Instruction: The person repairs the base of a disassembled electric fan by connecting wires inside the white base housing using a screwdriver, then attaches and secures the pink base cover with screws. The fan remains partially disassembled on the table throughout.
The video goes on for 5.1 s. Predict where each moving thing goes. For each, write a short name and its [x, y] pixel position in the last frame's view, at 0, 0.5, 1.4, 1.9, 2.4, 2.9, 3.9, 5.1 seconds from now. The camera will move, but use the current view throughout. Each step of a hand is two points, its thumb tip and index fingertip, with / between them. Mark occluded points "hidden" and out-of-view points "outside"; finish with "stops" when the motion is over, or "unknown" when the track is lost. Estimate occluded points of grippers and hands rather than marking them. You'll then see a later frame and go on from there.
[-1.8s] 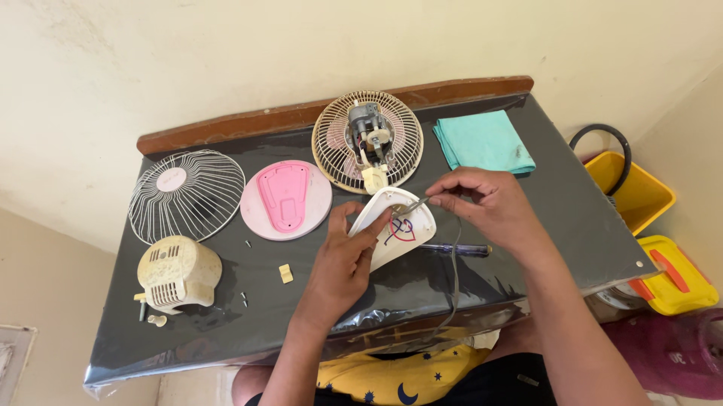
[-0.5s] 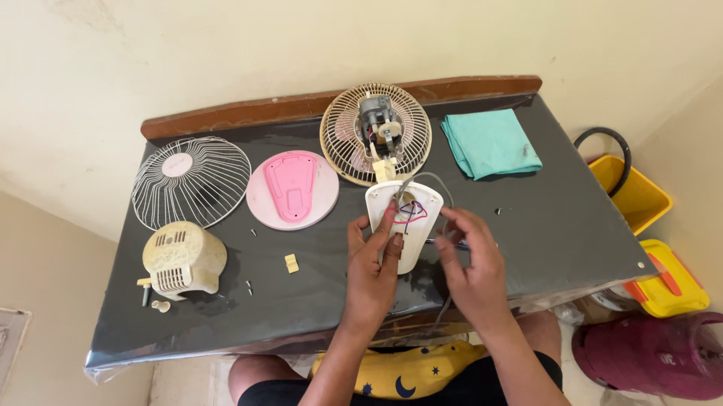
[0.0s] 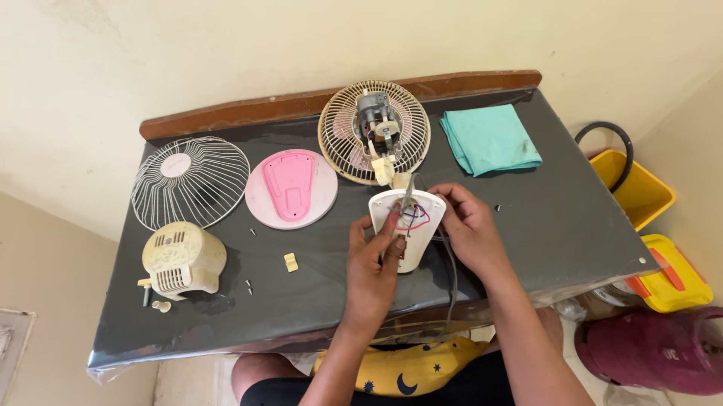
grey power cord: [452, 259] [453, 261] [443, 270] [444, 272] [452, 276] [451, 283] [451, 285] [452, 289]
left hand: [402, 240]/[401, 213] [399, 240]/[396, 211] [400, 218]/[390, 219] [399, 213]/[362, 178] [399, 205]/[392, 188] [400, 204]/[394, 193] [394, 200]/[392, 187] [401, 216]/[400, 188]
right hand: [436, 200]/[427, 198] [448, 200]/[438, 186] [412, 217]/[425, 195] [413, 214]/[421, 195] [412, 206]/[411, 172] [412, 204]/[414, 179] [414, 199]/[415, 182] [423, 223]/[442, 174]

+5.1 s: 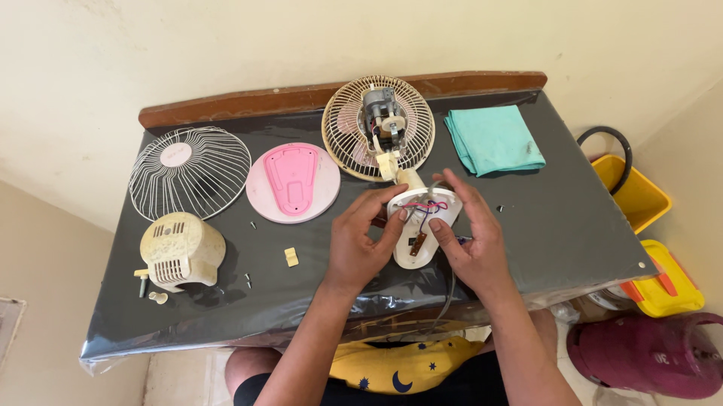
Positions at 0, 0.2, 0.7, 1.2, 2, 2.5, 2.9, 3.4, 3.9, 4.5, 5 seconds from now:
white fan base housing: [421, 223] [424, 223] [423, 223] [411, 229] [396, 234] stops
round pink base cover: [293, 183] [293, 183] [293, 183] [293, 183] [293, 183] [293, 183] [293, 183] [285, 187] [269, 173] [404, 199] [489, 253]
grey power cord: [451, 288] [451, 291] [433, 291] stops
left hand: [404, 213]/[405, 185] [404, 214]/[403, 187] [406, 222]/[410, 200] [398, 251]/[400, 216] [379, 279]/[371, 230] [343, 274]/[342, 243] [288, 239]/[281, 209] [290, 229]/[290, 219] [276, 221]/[274, 203] [361, 274]/[372, 248] [425, 292]/[430, 262]
right hand: [427, 221]/[447, 172] [434, 219]/[451, 174] [442, 233]/[456, 188] [428, 252]/[441, 193] [428, 299]/[458, 212] [434, 260]/[428, 245] [337, 208]/[322, 193] [331, 220]/[301, 201] [313, 204]/[292, 191] [443, 200]/[433, 167] [525, 258]/[521, 240]

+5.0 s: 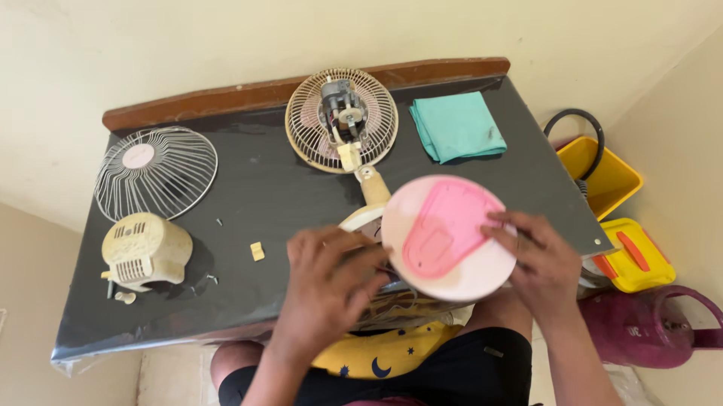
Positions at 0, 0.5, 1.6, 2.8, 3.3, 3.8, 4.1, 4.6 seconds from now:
round pink base cover: [450, 238] [502, 289] [478, 237] [473, 226] [468, 235] [480, 243] stops
small metal screw: [461, 192] [461, 192] [461, 192] [461, 192] [461, 192] [461, 192] [449, 185] [447, 182]
left hand: [384, 279]/[386, 250] [449, 326]/[474, 305] [434, 277]/[445, 257] [347, 250]/[347, 231] [347, 228]/[352, 205] [343, 235]/[345, 204] [343, 236]/[338, 206] [346, 229]/[340, 206]
right hand: [488, 242]/[482, 224] [543, 306]/[537, 281] [502, 295]/[505, 237] [458, 237]/[461, 227] [457, 234]/[454, 207] [477, 201]/[476, 192] [455, 189]/[458, 182] [456, 183]/[455, 175]

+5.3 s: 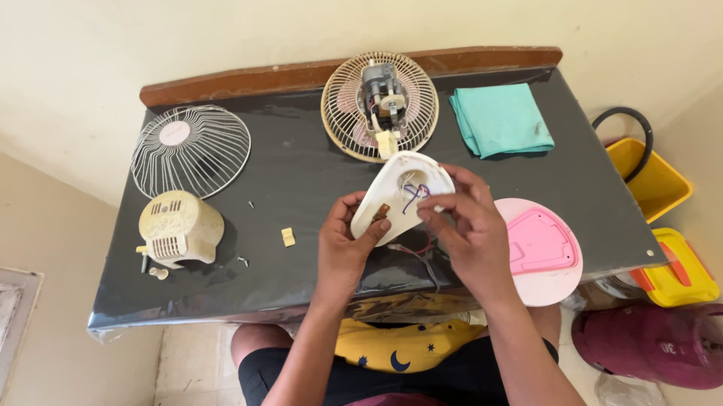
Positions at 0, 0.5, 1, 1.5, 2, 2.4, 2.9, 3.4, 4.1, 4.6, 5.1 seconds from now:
small metal screw: [431, 196] [382, 208] [376, 206] hidden hidden hidden hidden hidden [391, 213] [390, 212] hidden
left hand: [387, 220]/[373, 196] [394, 223]/[382, 197] [391, 218]/[380, 194] [393, 221]/[380, 198] [384, 214]/[383, 200] [384, 215]/[382, 201] [388, 214]/[386, 205] [389, 213]/[384, 206] [388, 213]/[382, 209] [387, 214]/[383, 205] [383, 219]/[381, 203]
right hand: [423, 216]/[422, 206] [394, 213]/[392, 200] [393, 214]/[389, 204] [385, 210]/[387, 197] [393, 211]/[394, 198] [393, 212]/[394, 199] [396, 211]/[410, 207] [395, 215]/[409, 210] [404, 219]/[405, 206] [401, 222]/[397, 206] [396, 219]/[394, 209]

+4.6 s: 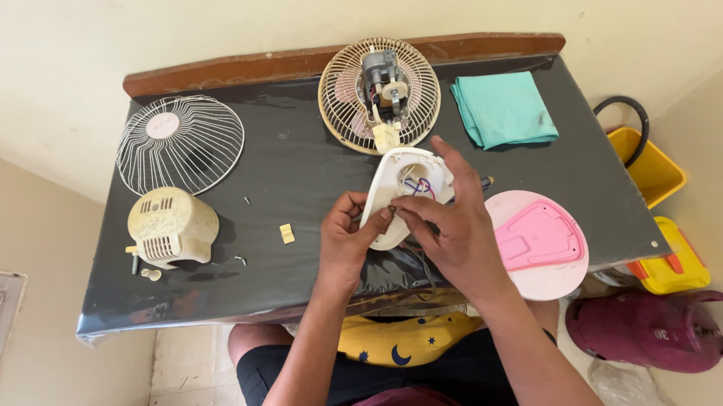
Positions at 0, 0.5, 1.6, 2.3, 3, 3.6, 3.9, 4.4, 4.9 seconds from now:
left hand: [387, 210]/[382, 201] [383, 216]/[381, 199] [390, 218]/[391, 206] [397, 223]/[392, 200] [397, 225]/[393, 204] [398, 225]/[395, 202] [397, 225]/[394, 203] [395, 222]/[392, 209] [382, 213]/[379, 203]

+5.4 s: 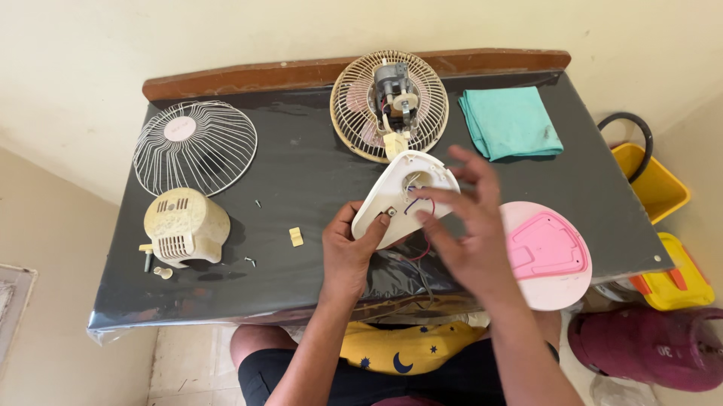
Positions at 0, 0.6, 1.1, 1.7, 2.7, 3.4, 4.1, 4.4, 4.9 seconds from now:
white fan base housing: [407, 197] [410, 201] [412, 199] [413, 202] [416, 203] [417, 205] [418, 207] stops
blue-handled screwdriver: [479, 197] [472, 201] [545, 172] [456, 260] [453, 256] [453, 257] [451, 258] [450, 257] [456, 250]
small metal screw: [391, 211] [394, 214] [396, 212] [397, 213] [401, 216] [402, 216] stops
left hand: [385, 216]/[382, 208] [386, 218]/[384, 214] [387, 217]/[387, 212] [389, 219]/[386, 205] [394, 221]/[389, 206] [395, 221]/[390, 207] [397, 223]/[391, 206] stops
right hand: [417, 218]/[416, 198] [485, 207]/[475, 193] [557, 188]/[568, 168] [475, 279]/[480, 262] [468, 278]/[473, 259] [469, 277]/[472, 258] [467, 279]/[467, 259] [460, 281]/[468, 261] [472, 261]/[478, 237]

